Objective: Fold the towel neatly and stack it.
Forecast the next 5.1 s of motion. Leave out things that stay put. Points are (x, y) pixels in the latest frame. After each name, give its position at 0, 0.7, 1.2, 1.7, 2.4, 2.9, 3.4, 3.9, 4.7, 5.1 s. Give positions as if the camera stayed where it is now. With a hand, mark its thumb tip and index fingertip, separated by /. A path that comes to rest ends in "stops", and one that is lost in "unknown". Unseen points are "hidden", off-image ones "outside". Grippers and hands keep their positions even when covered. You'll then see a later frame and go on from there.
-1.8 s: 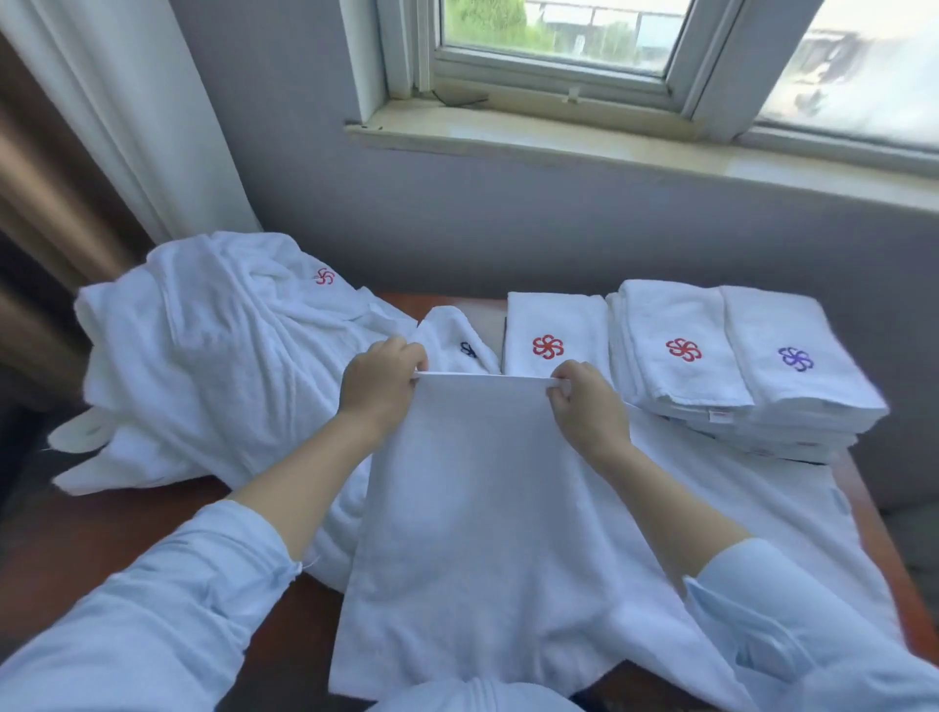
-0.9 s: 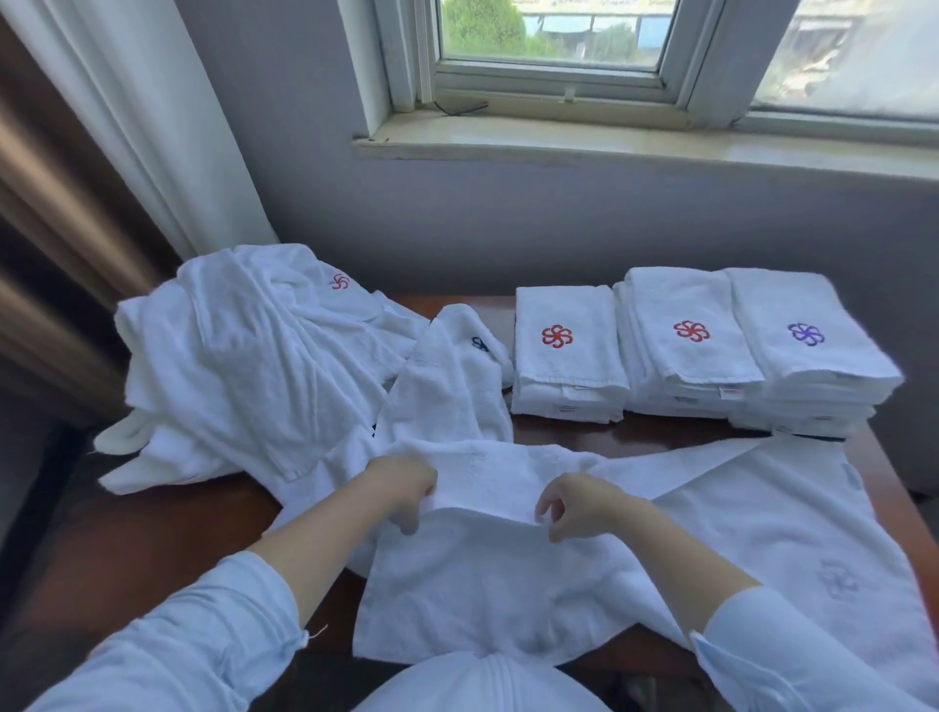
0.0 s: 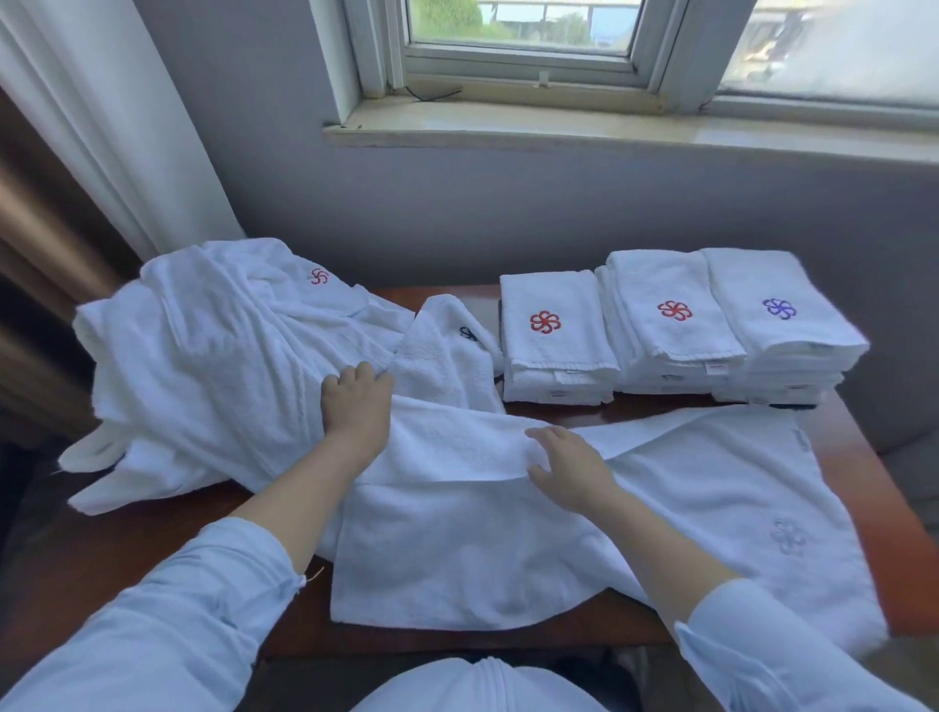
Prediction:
white towel with purple flower: (594, 526) (569, 499) (574, 504) (594, 496) (615, 489) (585, 507) (585, 507) (632, 517) (709, 541) (684, 511)
left hand: (371, 400)/(387, 376) (660, 458)/(667, 434) (691, 434)/(690, 399) (706, 412)/(712, 407) (746, 436)/(760, 432) (757, 527)/(743, 465) (781, 587)/(779, 533) (807, 640)/(812, 609) (875, 635)/(865, 610) (806, 510)/(783, 523)
right hand: (533, 461)/(529, 426) (760, 490)/(758, 454) (799, 436)/(787, 408) (836, 434)/(826, 424) (891, 444)/(887, 438) (861, 526)/(830, 488) (897, 644)/(861, 560) outside outside (937, 491)/(938, 499)

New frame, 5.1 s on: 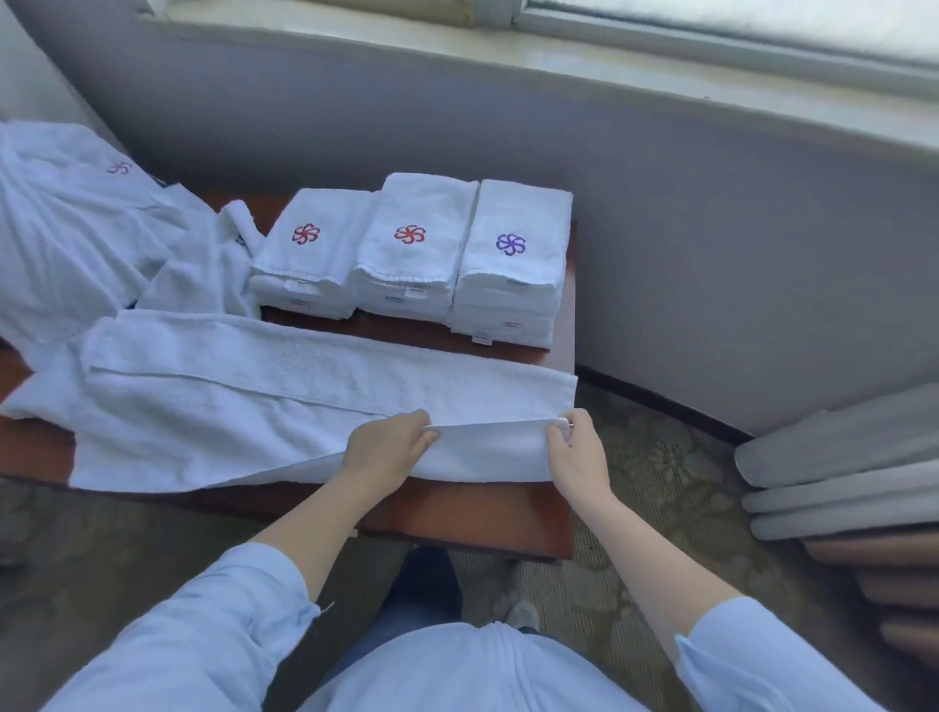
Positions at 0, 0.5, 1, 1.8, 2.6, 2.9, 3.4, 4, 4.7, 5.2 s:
white towel with purple flower: (315, 407) (305, 362) (314, 366) (355, 392) (315, 386) (304, 389) (281, 378) (348, 381) (315, 373) (249, 357)
left hand: (432, 425)/(415, 435) (461, 358)/(455, 355) (474, 370)/(469, 369) (327, 434)/(326, 394) (131, 484)/(160, 457) (133, 484)/(147, 477) (110, 322)/(119, 321) (167, 328)/(162, 313) (175, 313)/(176, 311) (198, 295)/(206, 307)
right hand: (557, 428)/(557, 436) (570, 387)/(571, 377) (506, 436)/(506, 403) (408, 431)/(396, 388) (236, 475)/(226, 447) (232, 483)/(223, 465) (218, 341)/(217, 337) (227, 356)/(246, 330) (203, 353)/(239, 314) (141, 329)/(158, 293)

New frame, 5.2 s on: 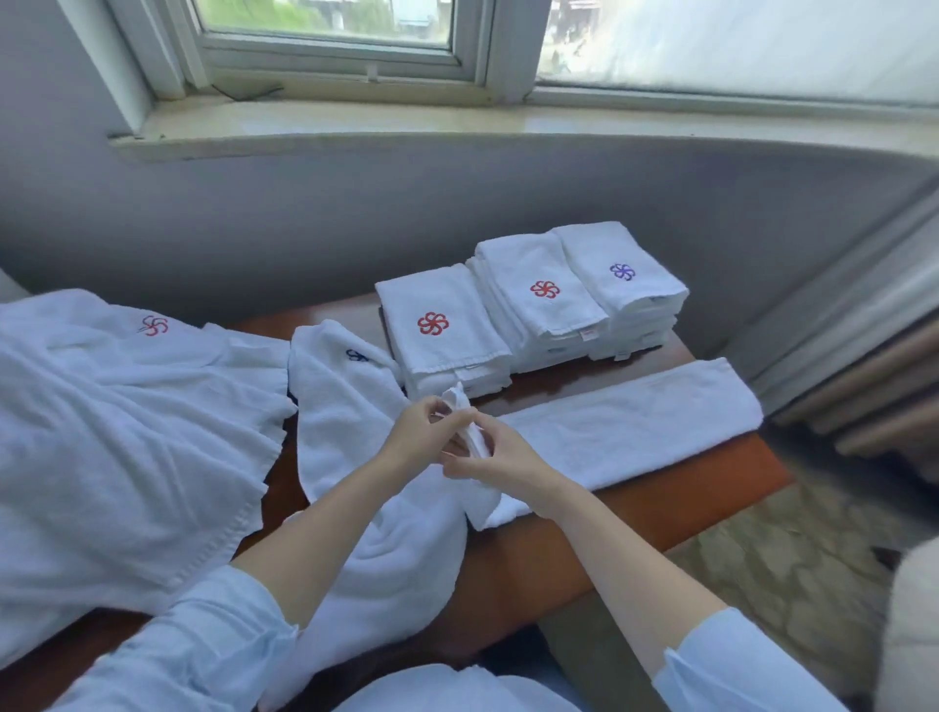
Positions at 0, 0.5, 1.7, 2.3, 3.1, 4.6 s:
white towel with purple flower: (594, 437) (649, 422) (636, 424) (608, 447) (603, 453) (631, 444)
left hand: (471, 411)/(464, 422) (546, 423)/(558, 408) (585, 465)/(569, 414) (558, 477)/(546, 427) (722, 424)/(711, 402) (686, 384)/(674, 382)
right hand: (449, 470)/(433, 427) (609, 431)/(581, 402) (616, 461)/(594, 404) (599, 479)/(593, 429) (753, 430)/(740, 399) (723, 403)/(697, 384)

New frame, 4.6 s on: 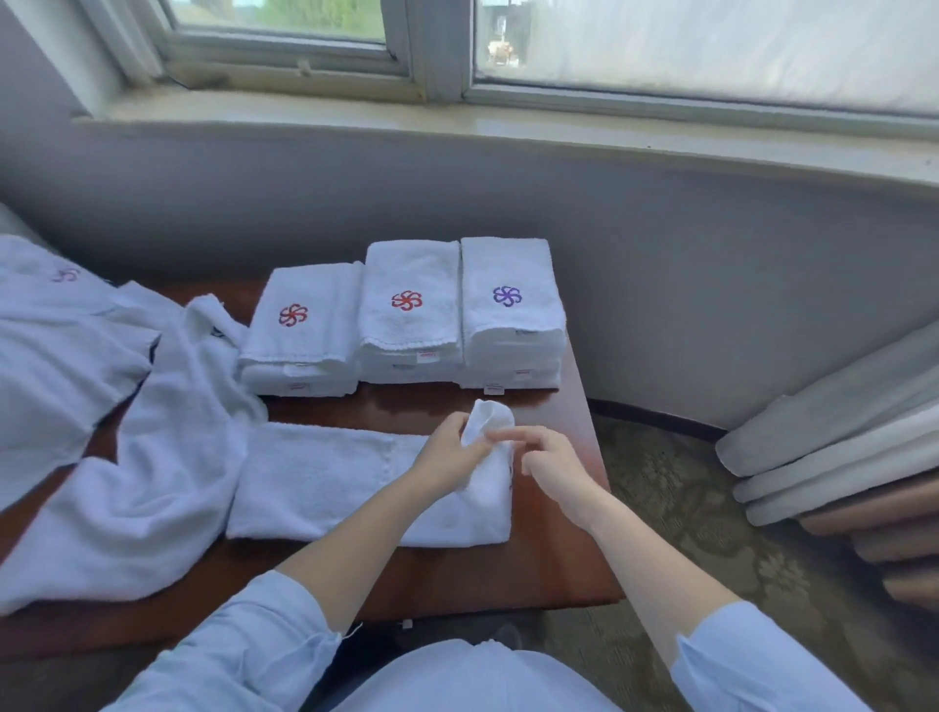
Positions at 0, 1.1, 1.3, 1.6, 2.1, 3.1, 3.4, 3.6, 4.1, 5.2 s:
white towel with purple flower: (381, 484) (314, 483) (317, 483) (317, 483) (323, 485) (383, 563) (383, 596) (375, 591) (285, 426) (296, 299)
left hand: (489, 435)/(482, 430) (236, 456)/(243, 414) (284, 461)/(312, 433) (301, 487)/(324, 435) (304, 526)/(319, 431) (329, 603)/(341, 551) (331, 647)/(340, 558) (326, 652)/(334, 542) (236, 488)/(232, 384) (256, 340)/(269, 284)
right hand: (529, 469)/(489, 438) (329, 483)/(340, 428) (333, 483)/(345, 431) (337, 491)/(361, 440) (318, 527)/(357, 440) (416, 597)/(416, 528) (418, 623)/(430, 525) (413, 624)/(414, 522) (334, 457)/(324, 365) (315, 319)/(320, 274)

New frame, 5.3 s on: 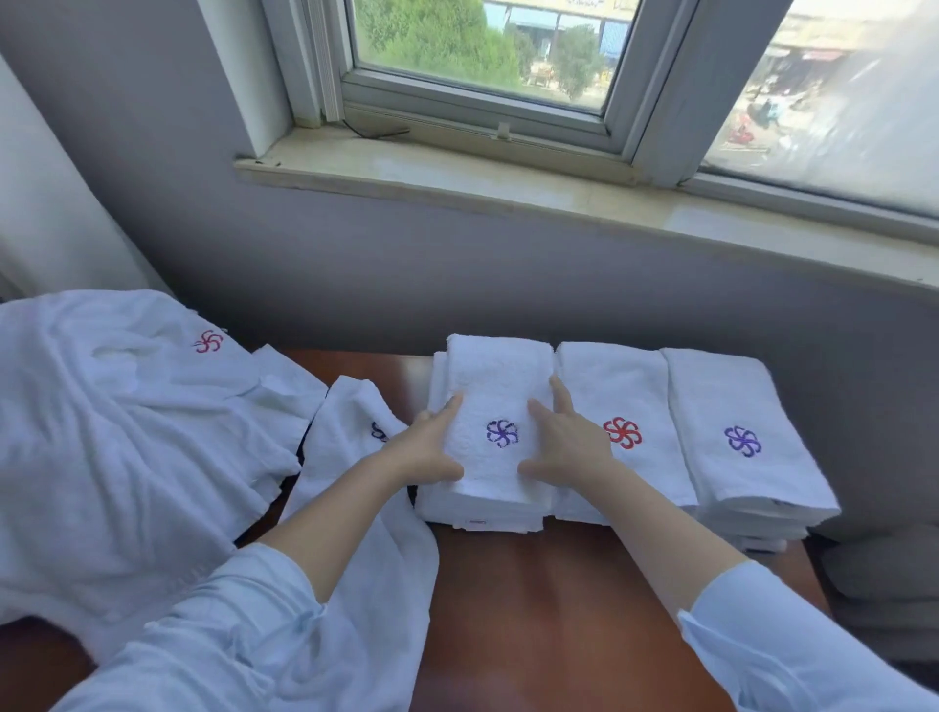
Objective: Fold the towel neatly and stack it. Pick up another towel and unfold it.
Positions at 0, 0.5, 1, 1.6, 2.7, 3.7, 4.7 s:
white towel with dark navy flower: (374, 565) (374, 565) (374, 565) (325, 614) (293, 695) outside outside
left hand: (454, 471)/(458, 390) (461, 484)/(453, 434) (392, 694)/(371, 621) outside outside outside/(372, 705) (483, 674)/(495, 684)
right hand: (527, 465)/(529, 407) (519, 473)/(503, 434) (459, 642)/(417, 597) (426, 675)/(370, 619) outside outside (517, 682)/(506, 665)

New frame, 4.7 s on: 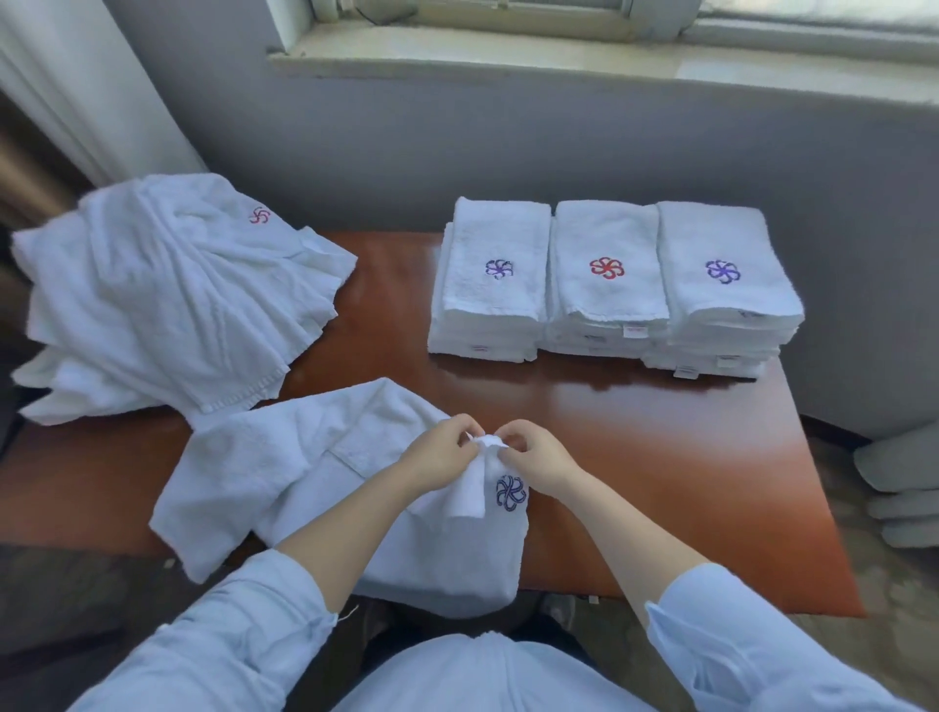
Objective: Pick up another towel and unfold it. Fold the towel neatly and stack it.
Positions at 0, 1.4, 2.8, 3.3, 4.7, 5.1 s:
white towel with dark navy flower: (359, 484) (524, 467) (510, 469) (498, 498) (445, 470) (448, 480)
left hand: (475, 441)/(483, 444) (541, 431)/(561, 423) (312, 532)/(312, 493) (306, 452)/(298, 485) (280, 474)/(299, 432) (273, 447)/(274, 448)
right hand: (504, 452)/(497, 443) (610, 426)/(595, 415) (358, 478)/(360, 481) (367, 404)/(363, 404) (358, 473)/(346, 443) (388, 459)/(380, 450)

